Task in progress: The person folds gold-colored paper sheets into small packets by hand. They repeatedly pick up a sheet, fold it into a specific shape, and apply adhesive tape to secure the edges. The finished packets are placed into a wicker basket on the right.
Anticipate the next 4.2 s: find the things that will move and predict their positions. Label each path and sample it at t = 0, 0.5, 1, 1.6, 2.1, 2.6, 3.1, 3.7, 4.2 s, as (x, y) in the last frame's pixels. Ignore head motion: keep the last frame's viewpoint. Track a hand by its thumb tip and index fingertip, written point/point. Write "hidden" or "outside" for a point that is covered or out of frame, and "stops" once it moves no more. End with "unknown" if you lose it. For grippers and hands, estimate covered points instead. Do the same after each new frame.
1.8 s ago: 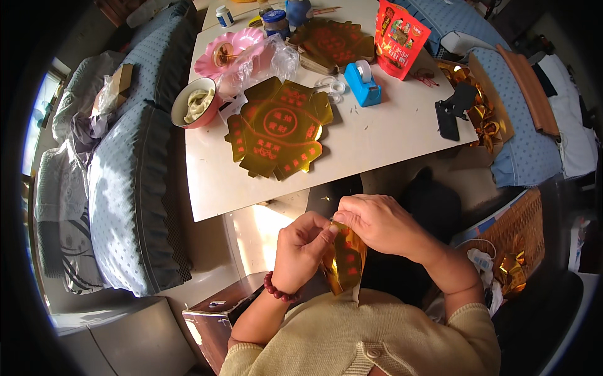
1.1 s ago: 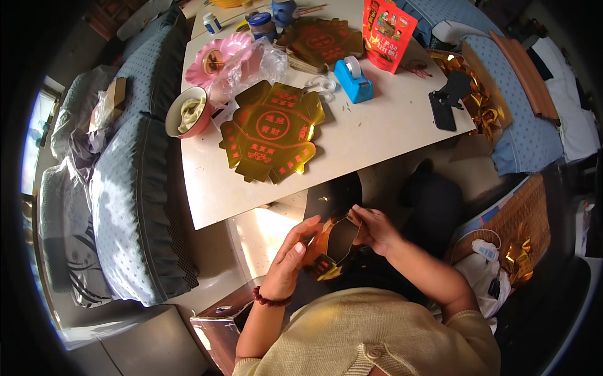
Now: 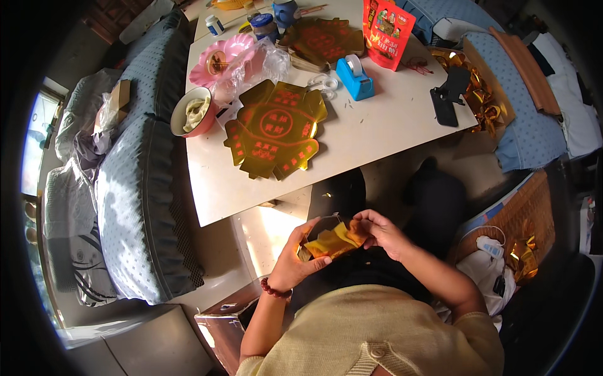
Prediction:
gold foil paper packet with red print: (332, 240) (331, 261) (332, 254) (334, 253) (337, 257) (343, 258) (337, 260) (348, 262) (346, 246)
left hand: (331, 259)/(319, 223) (323, 274)/(335, 239) (329, 262)/(333, 240) (326, 258)/(330, 242) (327, 262)/(332, 241) (340, 255)/(347, 245) (328, 254)/(338, 244) (342, 277)/(347, 250) (343, 271)/(334, 250)
right hand: (360, 221)/(353, 221) (346, 251)/(342, 242) (334, 259)/(336, 238) (338, 256)/(342, 240) (347, 261)/(341, 241) (346, 266)/(342, 242) (345, 261)/(341, 240) (349, 274)/(345, 239) (353, 241)/(347, 229)

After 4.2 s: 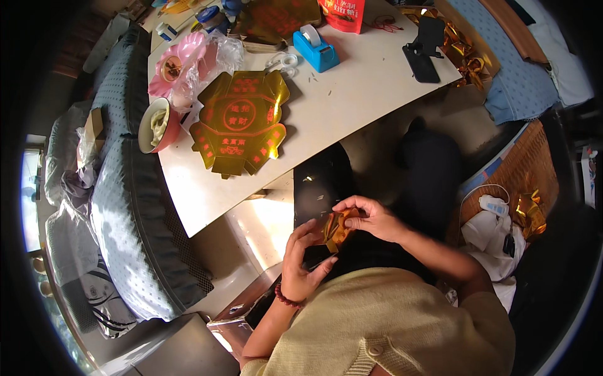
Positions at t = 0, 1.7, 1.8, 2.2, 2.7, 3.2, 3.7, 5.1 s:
gold foil paper packet with red print: (337, 230) (334, 248) (334, 248) (336, 250) (336, 251) (330, 250) (342, 249) (354, 239)
left hand: (337, 258)/(324, 238) (349, 266)/(344, 224) (349, 266)/(344, 223) (353, 266)/(344, 221) (353, 264)/(342, 224) (353, 264)/(339, 219) (356, 268)/(359, 242) (360, 256)/(374, 233)
right hand: (344, 223)/(336, 211) (333, 249)/(318, 209) (333, 249)/(318, 209) (339, 243)/(324, 208) (340, 239)/(326, 209) (335, 257)/(317, 223) (335, 248)/(315, 206) (345, 51)/(346, 48)

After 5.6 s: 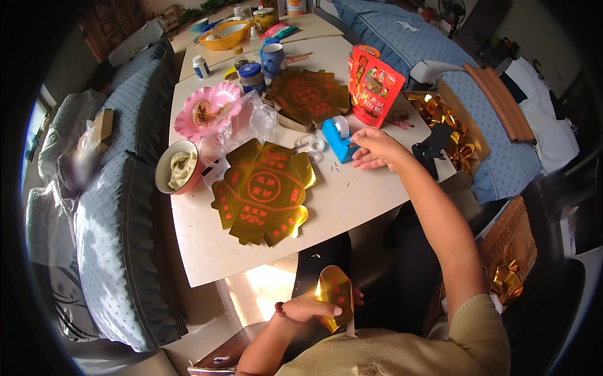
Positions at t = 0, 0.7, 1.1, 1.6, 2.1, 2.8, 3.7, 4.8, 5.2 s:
gold foil paper packet with red print: (335, 299) (334, 303) (336, 307) (340, 311) (342, 318) (342, 317) (348, 290) (324, 302) (314, 301)
left hand: (340, 313)/(356, 289) (338, 318)/(355, 294) (341, 321)/(356, 299) (347, 325)/(361, 304) (354, 321)/(357, 317) (354, 316)/(358, 313) (334, 299)/(340, 277) (304, 310)/(293, 274) (319, 311)/(288, 273)
right hand: (353, 136)/(354, 142) (358, 144)/(355, 148) (357, 149)/(354, 153) (344, 277)/(344, 276) (342, 308)/(332, 285) (344, 307)/(337, 284) (356, 255)/(351, 253) (349, 297)/(348, 293) (336, 323)/(342, 316)

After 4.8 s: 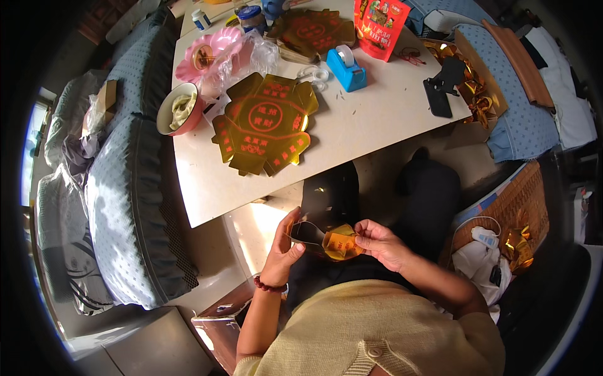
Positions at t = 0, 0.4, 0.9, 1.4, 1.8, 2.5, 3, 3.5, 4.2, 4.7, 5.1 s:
gold foil paper packet with red print: (328, 241) (316, 239) (341, 273) (346, 273) (351, 272) (344, 273) (338, 277) (337, 278) (349, 274) stops
left hand: (304, 246)/(297, 209) (320, 248)/(290, 207) (325, 271)/(335, 224) (347, 275)/(337, 262) (351, 274)/(348, 265) (312, 261)/(317, 232) (325, 263)/(334, 253) (328, 265)/(337, 255) (333, 264)/(326, 264) (332, 268)/(325, 269) (331, 266)/(325, 260)
right hand: (355, 237)/(354, 233) (341, 266)/(347, 259) (351, 260)/(342, 236) (349, 256)/(341, 251) (351, 254)/(345, 254) (347, 261)/(343, 248) (340, 282)/(343, 264) (336, 278)/(340, 273) (355, 267)/(366, 263) (354, 263)/(368, 259) (355, 261)/(350, 256)

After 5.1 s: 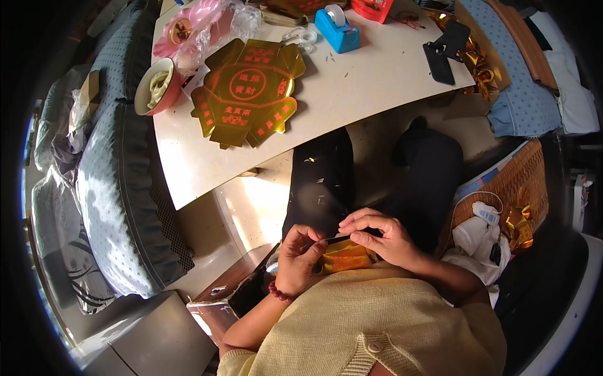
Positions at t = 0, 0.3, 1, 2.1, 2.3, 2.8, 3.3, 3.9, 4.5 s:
gold foil paper packet with red print: (346, 254) (346, 255) (345, 253) (346, 252) (347, 251) (349, 249) (351, 250) (346, 249) (328, 221)
left hand: (324, 243)/(317, 237) (323, 246)/(320, 238) (320, 244)/(322, 237) (339, 255)/(336, 243) (342, 255)/(342, 244) (345, 256)/(347, 244) (348, 257)/(348, 248) (339, 257)/(347, 244) (318, 216)/(324, 208)
right hand: (350, 238)/(345, 233) (342, 239)/(340, 238) (341, 246)/(338, 235) (353, 253)/(347, 245) (353, 253)/(354, 245) (355, 253)/(356, 245) (359, 251)/(360, 244) (357, 249)/(357, 241) (364, 70)/(360, 62)

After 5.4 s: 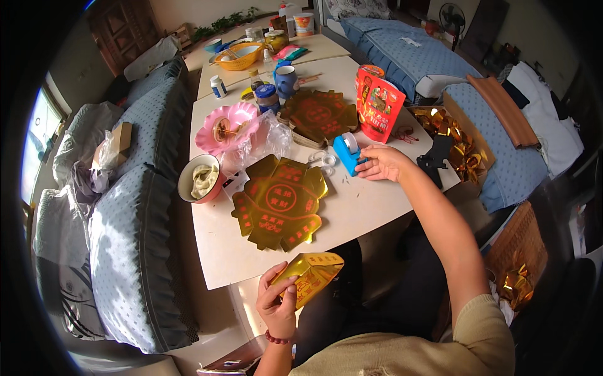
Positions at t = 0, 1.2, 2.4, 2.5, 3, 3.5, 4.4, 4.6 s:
gold foil paper packet with red print: (309, 276) (340, 232) (345, 240) (345, 240) (358, 249) (349, 262) (344, 243) (344, 242)
left hand: (293, 284)/(295, 277) (340, 250)/(345, 241) (341, 249)/(342, 243) (340, 249)/(341, 243) (352, 261)/(349, 249) (345, 277)/(342, 265) (341, 261)/(340, 256) (341, 260)/(340, 255)
right hand: (361, 151)/(359, 156) (360, 226)/(360, 218) (354, 237)/(357, 219) (355, 238)/(358, 220) (374, 241)/(369, 224) (365, 247)/(357, 231) (360, 153)/(360, 157) (362, 152)/(361, 156)

